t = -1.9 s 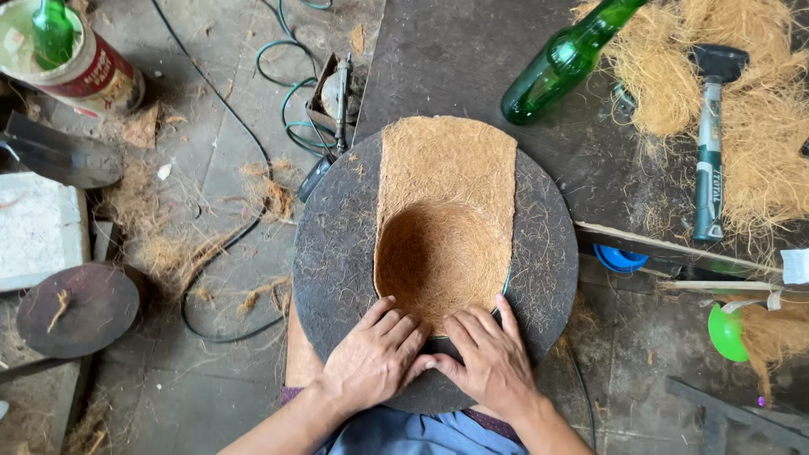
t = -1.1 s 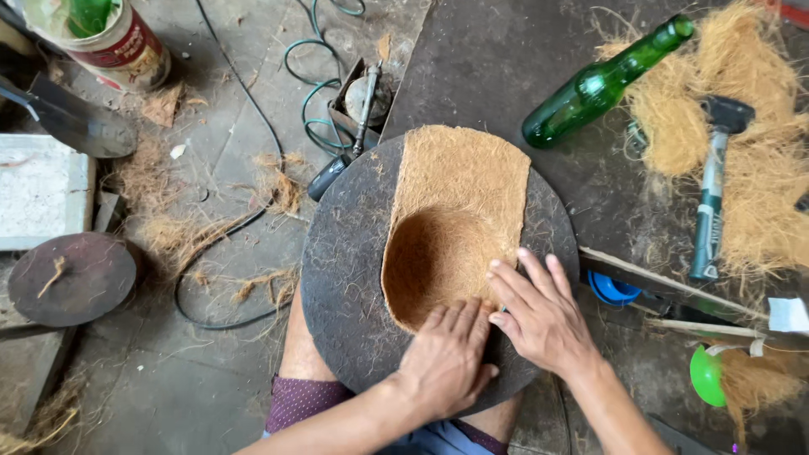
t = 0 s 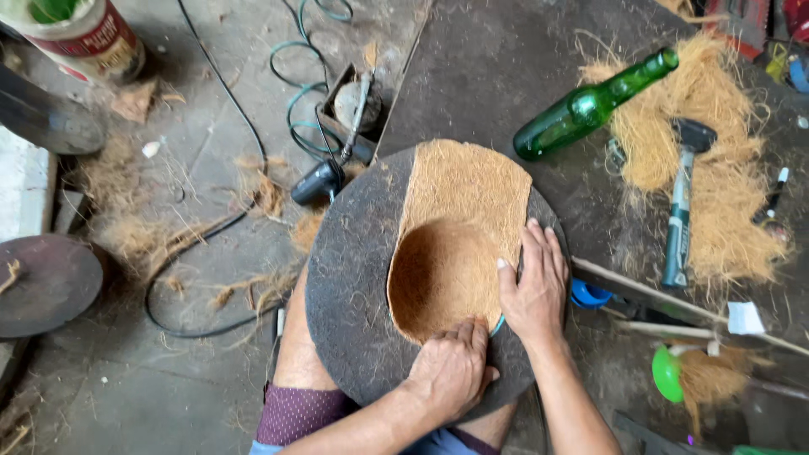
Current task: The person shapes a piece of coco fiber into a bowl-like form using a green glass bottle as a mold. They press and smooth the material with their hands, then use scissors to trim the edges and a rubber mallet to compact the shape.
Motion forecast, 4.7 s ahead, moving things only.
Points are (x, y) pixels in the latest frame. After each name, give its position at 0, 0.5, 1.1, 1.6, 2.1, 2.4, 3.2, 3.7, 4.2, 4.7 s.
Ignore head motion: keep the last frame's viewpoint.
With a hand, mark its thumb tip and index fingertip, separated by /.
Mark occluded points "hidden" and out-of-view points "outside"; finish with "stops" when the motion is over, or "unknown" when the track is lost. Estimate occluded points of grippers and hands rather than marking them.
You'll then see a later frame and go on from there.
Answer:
green glass bottle: (584, 110) (584, 110) (584, 110) (584, 110) (584, 110) (581, 104) (504, 264) (498, 245) (510, 278) (493, 340)
left hand: (497, 371)/(481, 317) (516, 359)/(496, 282) (521, 360)/(497, 288) (514, 363)/(501, 284) (440, 346)/(437, 294) (379, 231)/(362, 188) (377, 226)/(358, 185) stops
right hand: (505, 262)/(525, 229) (490, 257)/(534, 207) (498, 257)/(538, 211) (507, 276)/(535, 229) (582, 139)/(655, 101) (570, 89)/(605, 70) (506, 261)/(522, 239) (495, 242)/(513, 221) (508, 278)/(528, 254) (495, 377)/(496, 340)

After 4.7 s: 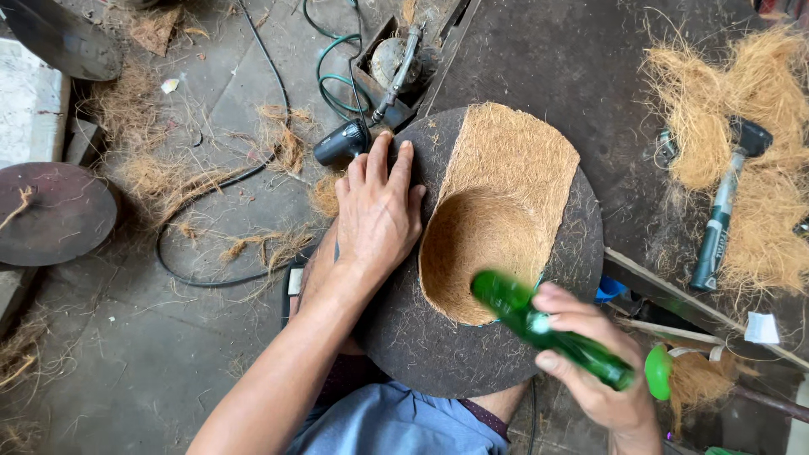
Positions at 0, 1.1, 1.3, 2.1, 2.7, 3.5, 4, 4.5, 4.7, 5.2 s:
green glass bottle: (544, 324) (505, 344) (495, 338) (508, 322) (700, 139) (685, 133) stops
round dark mold board: (470, 253) (475, 253) (476, 254) (477, 255) (488, 258) (487, 254) stops
left hand: (421, 194)/(405, 144) (421, 192)/(408, 144) (423, 190)/(410, 144) (415, 190)/(405, 143) (447, 312)/(453, 300) (443, 341)/(458, 322) (445, 340)/(459, 315) stops
right hand: (539, 360)/(545, 323) (498, 384)/(504, 352) (486, 373)/(496, 344) (498, 355)/(514, 318) (706, 127)/(753, 111) (487, 350)/(472, 334) (478, 347)/(464, 324) (468, 336)/(461, 319) (458, 331)/(460, 318) (455, 331)/(457, 316)

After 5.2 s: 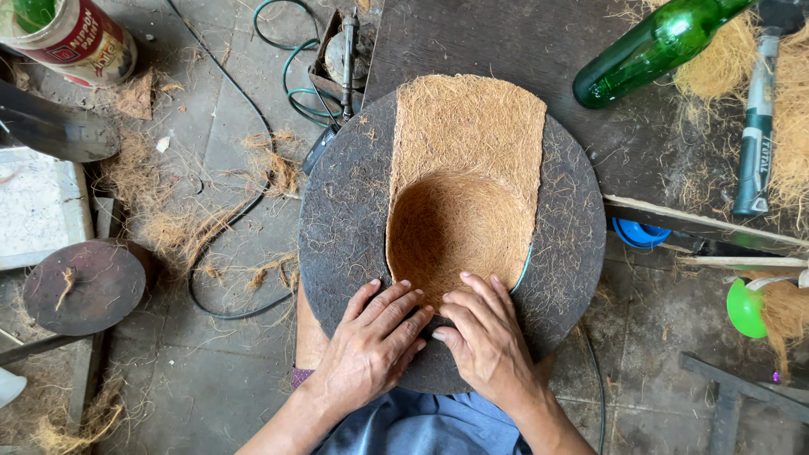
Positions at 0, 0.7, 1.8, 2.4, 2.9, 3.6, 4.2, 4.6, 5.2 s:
left hand: (426, 339)/(433, 308) (426, 339)/(432, 303) (382, 240)/(384, 204) (369, 228)/(360, 179) (380, 210)/(357, 148) (387, 207)/(359, 146) (382, 203)/(354, 140) (392, 198)/(355, 136) (396, 186)/(355, 136)
right hand: (437, 329)/(440, 311) (437, 330)/(436, 309) (378, 282)/(384, 229) (381, 292)/(397, 235) (370, 281)/(383, 222) (365, 289)/(385, 226) (363, 290)/(385, 229) (364, 289)/(384, 223) (391, 266)/(410, 210)

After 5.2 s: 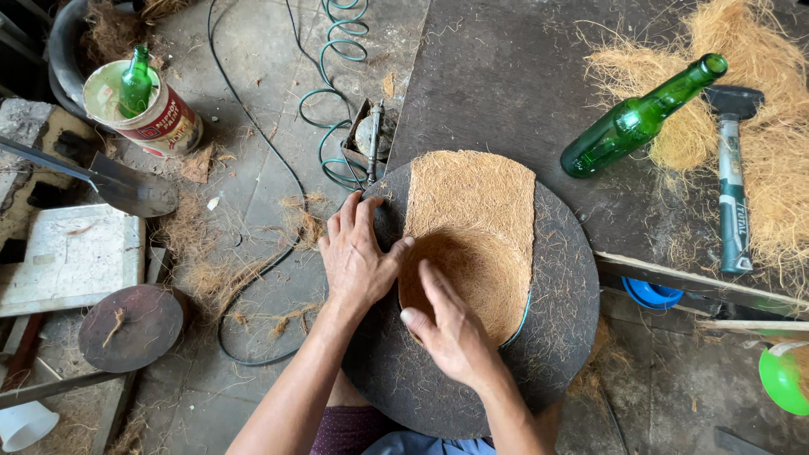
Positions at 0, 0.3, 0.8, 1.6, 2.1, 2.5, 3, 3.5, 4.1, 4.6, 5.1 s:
green glass bottle: (631, 124) (631, 124) (631, 124) (631, 124) (631, 124) (631, 124) (648, 150) (468, 242) (442, 258) (443, 208) (414, 249)
left hand: (412, 242)/(379, 201) (397, 239)/(378, 204) (400, 255)/(377, 202) (398, 273)/(374, 203) (399, 264)/(375, 203) (399, 268)/(375, 203) (396, 276)/(372, 204) (399, 284)/(354, 193) (395, 284)/(346, 195) (393, 282)/(350, 194) (378, 285)/(345, 195)
right hand: (406, 311)/(424, 263) (409, 283)/(422, 239) (411, 271)/(402, 230) (411, 281)/(400, 240) (413, 273)/(399, 237) unknown

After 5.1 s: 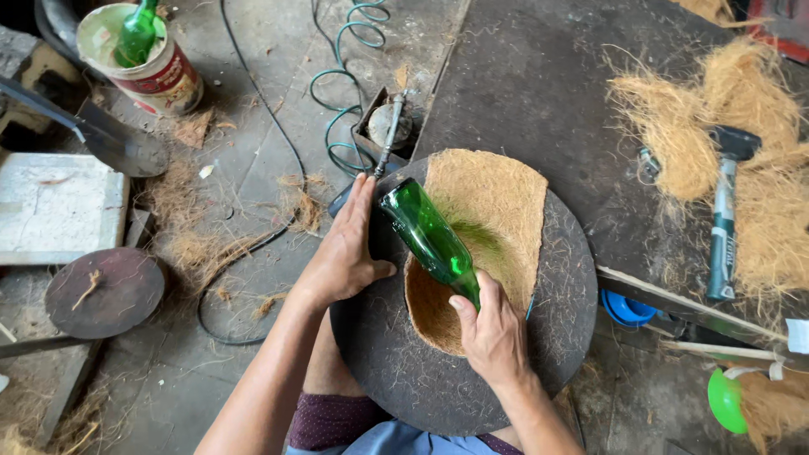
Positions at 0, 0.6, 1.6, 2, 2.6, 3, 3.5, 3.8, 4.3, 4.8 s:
green glass bottle: (432, 243) (524, 238) (446, 240) (472, 216) (495, 209) (508, 191) (519, 245) (548, 193) (512, 174) (482, 204)
left hand: (392, 274)/(371, 180) (395, 257)/(373, 189) (407, 259)/(385, 189) (411, 263)/(398, 185) (521, 205)/(506, 165) (539, 163)/(528, 137) (430, 159)/(416, 151) (420, 154)/(411, 149) (412, 166)/(407, 148) (409, 188)/(395, 182)
right hand: (458, 302)/(475, 272) (545, 298)/(524, 289) (471, 293)/(488, 268) (467, 275)/(500, 242) (534, 224)/(528, 231) (526, 206)/(539, 209) (555, 279)/(560, 250) (596, 214)/(574, 228) (543, 209)/(542, 199) (496, 243)/(523, 207)

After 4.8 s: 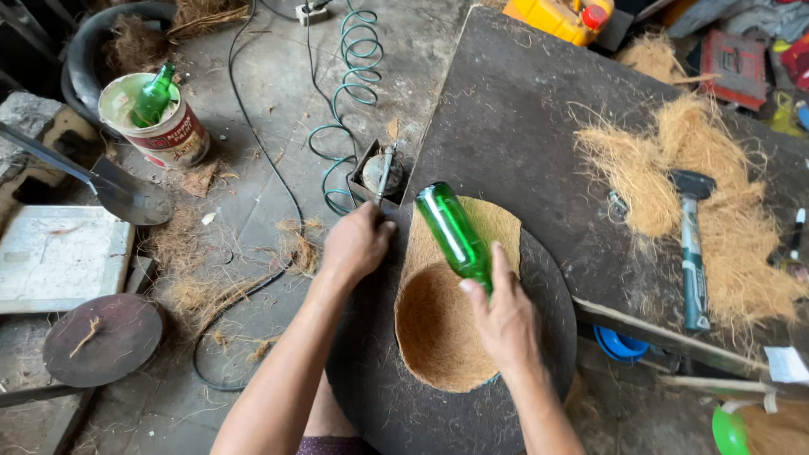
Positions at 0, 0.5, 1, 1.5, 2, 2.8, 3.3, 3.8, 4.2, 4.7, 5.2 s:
green glass bottle: (458, 240) (480, 313) (488, 357) (498, 213) (487, 213) (506, 200) (511, 204) (522, 204) (517, 211) (568, 206) (536, 211)
round dark mold board: (450, 335) (444, 328) (444, 283) (519, 106) (474, 132) (525, 93) (537, 95) (547, 99) (545, 91) (534, 99) (552, 101)
cap-shaped coco fiber piece: (456, 293) (448, 284) (426, 245) (484, 83) (456, 95) (475, 119) (482, 122) (489, 126) (495, 116) (498, 91) (518, 97)
left hand: (392, 227)/(380, 222) (364, 226)/(346, 250) (300, 269)/(306, 293) (349, 185)/(362, 181) (361, 185)/(371, 147) (389, 197)/(376, 169) (395, 199)/(382, 173) (396, 199)/(382, 178) (425, 184)/(415, 182) (414, 172)/(401, 174) (428, 176)/(423, 164)
right hand: (472, 275)/(496, 242) (497, 369)/(513, 320) (530, 438)/(541, 374) (517, 272)/(542, 228) (499, 268)/(523, 222) (511, 262)/(541, 219) (517, 269)/(548, 228) (523, 272)/(559, 234) (519, 271)/(547, 230) (571, 273)/(607, 228) (549, 274)/(576, 227)

